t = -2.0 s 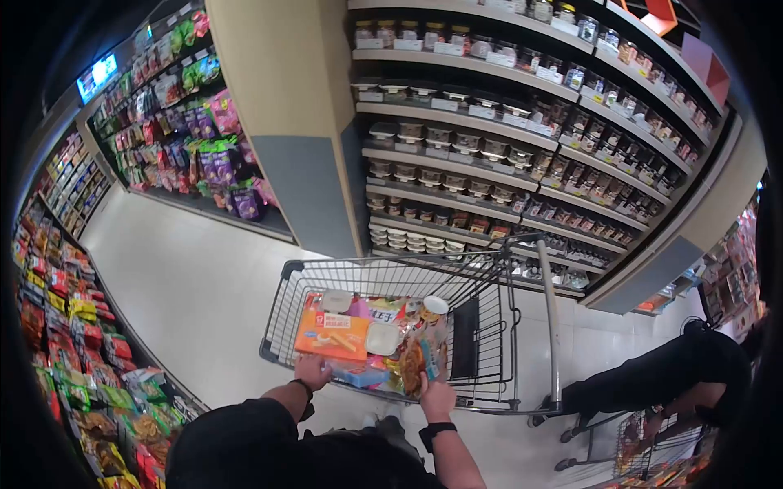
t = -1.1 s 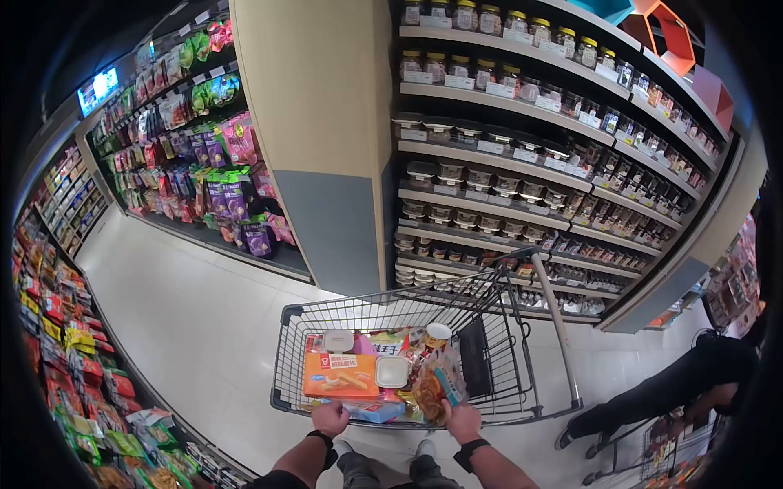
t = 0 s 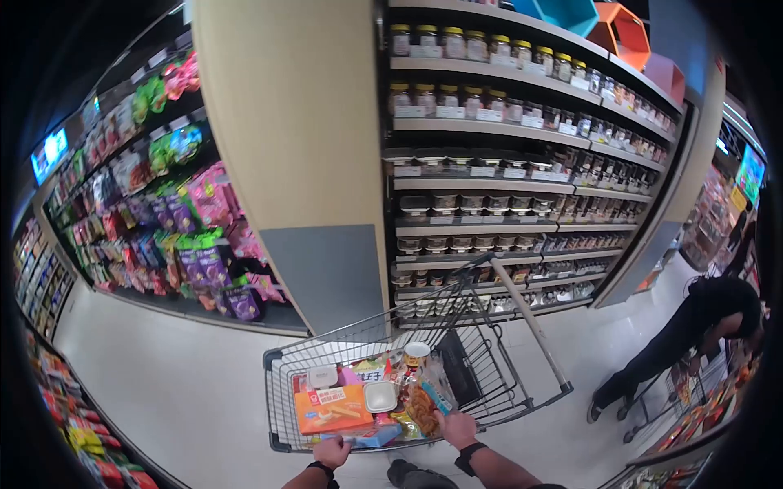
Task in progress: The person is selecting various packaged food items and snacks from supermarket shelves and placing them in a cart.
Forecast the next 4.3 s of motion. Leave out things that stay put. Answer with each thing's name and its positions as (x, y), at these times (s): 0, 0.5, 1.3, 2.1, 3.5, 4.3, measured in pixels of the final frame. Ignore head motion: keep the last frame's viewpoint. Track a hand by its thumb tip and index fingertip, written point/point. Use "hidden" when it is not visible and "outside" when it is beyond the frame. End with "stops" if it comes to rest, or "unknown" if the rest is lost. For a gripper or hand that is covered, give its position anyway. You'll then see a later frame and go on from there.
metal wire shopping cart: (391, 379) (372, 370) (330, 363) (292, 360) (239, 348) (200, 345)
clear and teal bags of brown snacks: (427, 403) (398, 394) (337, 386) (297, 363) (230, 364) (202, 368)
left hand: (348, 442)/(340, 445) (314, 433)/(308, 438) (262, 410)/(258, 412) (231, 385)/(228, 388) (188, 382)/(188, 382) (171, 376)/(168, 378)
right hand: (435, 412)/(449, 423) (400, 413)/(408, 418) (332, 405)/(341, 411) (288, 380)/(302, 392) (221, 382)/(234, 392) (201, 377)/(217, 376)

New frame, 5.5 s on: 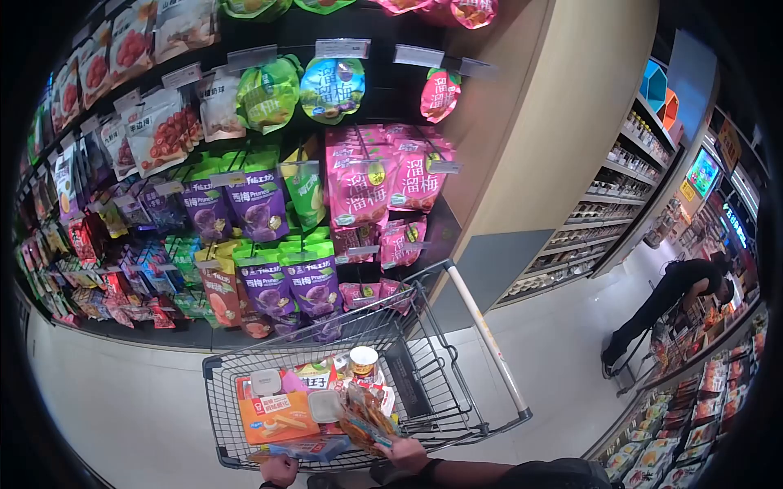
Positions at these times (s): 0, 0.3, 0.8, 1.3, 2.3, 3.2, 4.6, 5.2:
metal wire shopping cart: (355, 385) (327, 390) (320, 389) (323, 373) (320, 379) (303, 381) (277, 399) (242, 420)
clear and teal bags of brown snacks: (368, 419) (349, 427) (379, 422) (329, 398) (320, 396) (306, 408) (269, 426) (222, 368)
left hand: (292, 458)/(287, 461) (287, 460)/(281, 462) (297, 448)/(288, 443) (263, 422)/(259, 421) (251, 418)/(247, 421) (237, 424)/(232, 427) (203, 434)/(199, 434) (264, 469)/(262, 466)
right hand: (375, 447)/(391, 442) (366, 445)/(382, 443) (398, 441)/(401, 428) (335, 419)/(355, 432) (324, 417)/(342, 427) (306, 427)/(324, 436) (262, 448)/(281, 457) (268, 396)/(268, 373)

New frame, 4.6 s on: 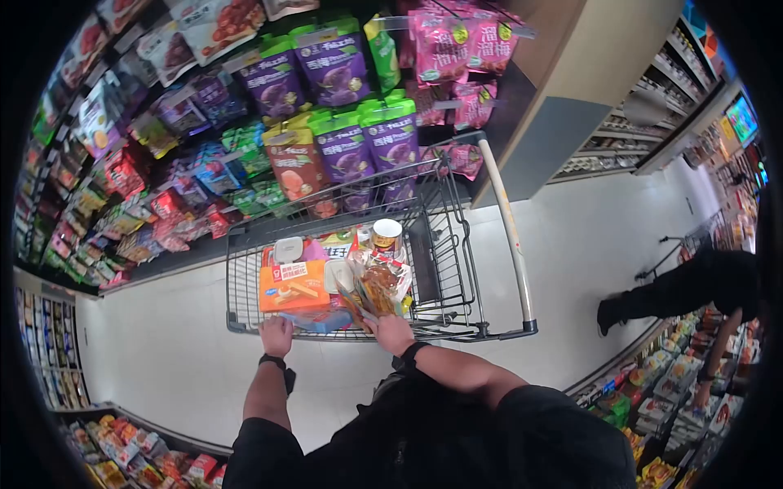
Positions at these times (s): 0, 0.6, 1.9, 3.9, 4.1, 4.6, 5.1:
metal wire shopping cart: (373, 263) (340, 291) (312, 328) hidden hidden (231, 345) (235, 351)
clear and teal bags of brown snacks: (369, 291) (383, 173) (517, 352) hidden hidden (506, 333) (332, 260)
left hand: (292, 323)/(286, 325) (364, 342)/(361, 340) (401, 338)/(371, 310) unknown
right hand: (364, 317)/(380, 326) (437, 200)/(439, 174) (518, 364)/(524, 367) unknown

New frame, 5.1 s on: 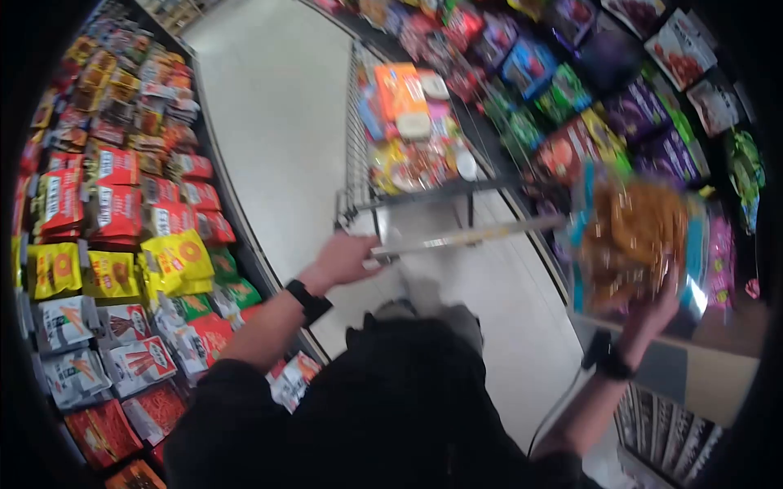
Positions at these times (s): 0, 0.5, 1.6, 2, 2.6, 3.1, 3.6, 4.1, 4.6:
metal wire shopping cart: (418, 141) (409, 134) (407, 117) (391, 98) (364, 63) (345, 69) (349, 62) (338, 70) (338, 70)
clear and teal bags of brown snacks: (634, 242) (446, 121) (358, 90) (358, 90) (358, 90) (358, 90) (358, 90) (364, 89) (368, 109)
left hand: (381, 269)/(374, 249) (365, 263)/(362, 247) (320, 236)/(316, 222) (305, 208)/(300, 197) (319, 141)/(307, 138) (316, 135)/(307, 133) (325, 128)/(313, 128) (337, 71)/(327, 58) (344, 79)/(335, 81)
right hand: (670, 277)/(672, 257) (456, 91)/(461, 102) (525, 174)/(527, 156) (501, 137)/(500, 129) (426, 102)/(435, 89) (418, 86)/(423, 81) (433, 83)/(436, 77) (365, 47)/(362, 39) (376, 69)/(372, 49)

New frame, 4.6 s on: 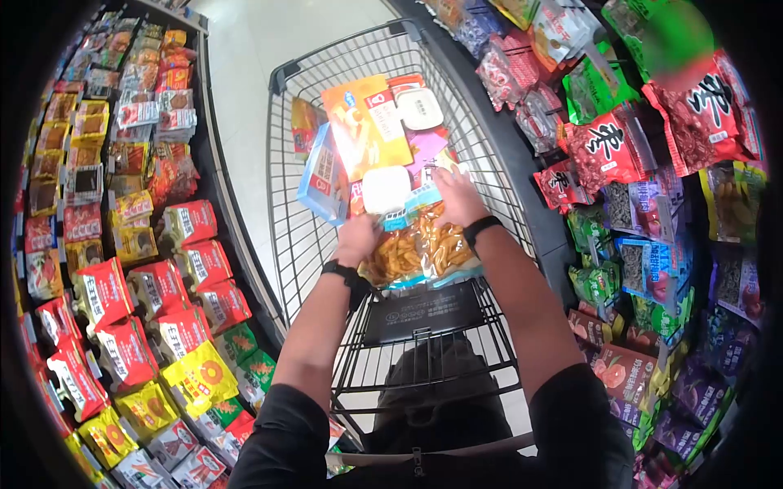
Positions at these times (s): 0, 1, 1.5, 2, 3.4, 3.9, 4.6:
metal wire shopping cart: (398, 232) (398, 232) (398, 232) (398, 232) (372, 83) (400, 99) (385, 100)
clear and teal bags of brown snacks: (418, 244) (377, 223) (378, 226) (350, 245) hidden (397, 147) (260, 29)
left hand: (386, 226)/(373, 222) (364, 249)/(374, 237) (363, 274)/(351, 261) (341, 313)/(330, 303) (327, 277)/(326, 281) (323, 282)/(321, 292) (287, 265)/(289, 274)
right hand: (437, 216)/(435, 166) (377, 241)/(372, 224) (361, 274)/(377, 263) (335, 314)/(357, 302) (427, 162)/(430, 149) (421, 163)/(435, 152) (411, 276)/(402, 243)

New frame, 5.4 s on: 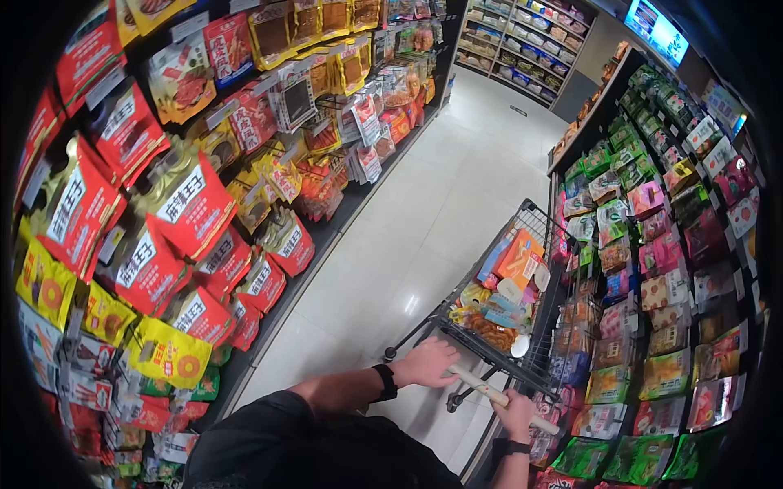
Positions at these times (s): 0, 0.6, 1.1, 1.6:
metal wire shopping cart: (504, 306) (499, 246) (513, 207) (503, 179)
left hand: (457, 372)/(447, 362) (459, 309)/(472, 287) (431, 221)/(438, 205) (292, 118)/(261, 118)
right hand: (494, 399)/(505, 398) (512, 333)/(520, 333) (511, 279)/(519, 279) (522, 256)/(528, 254)

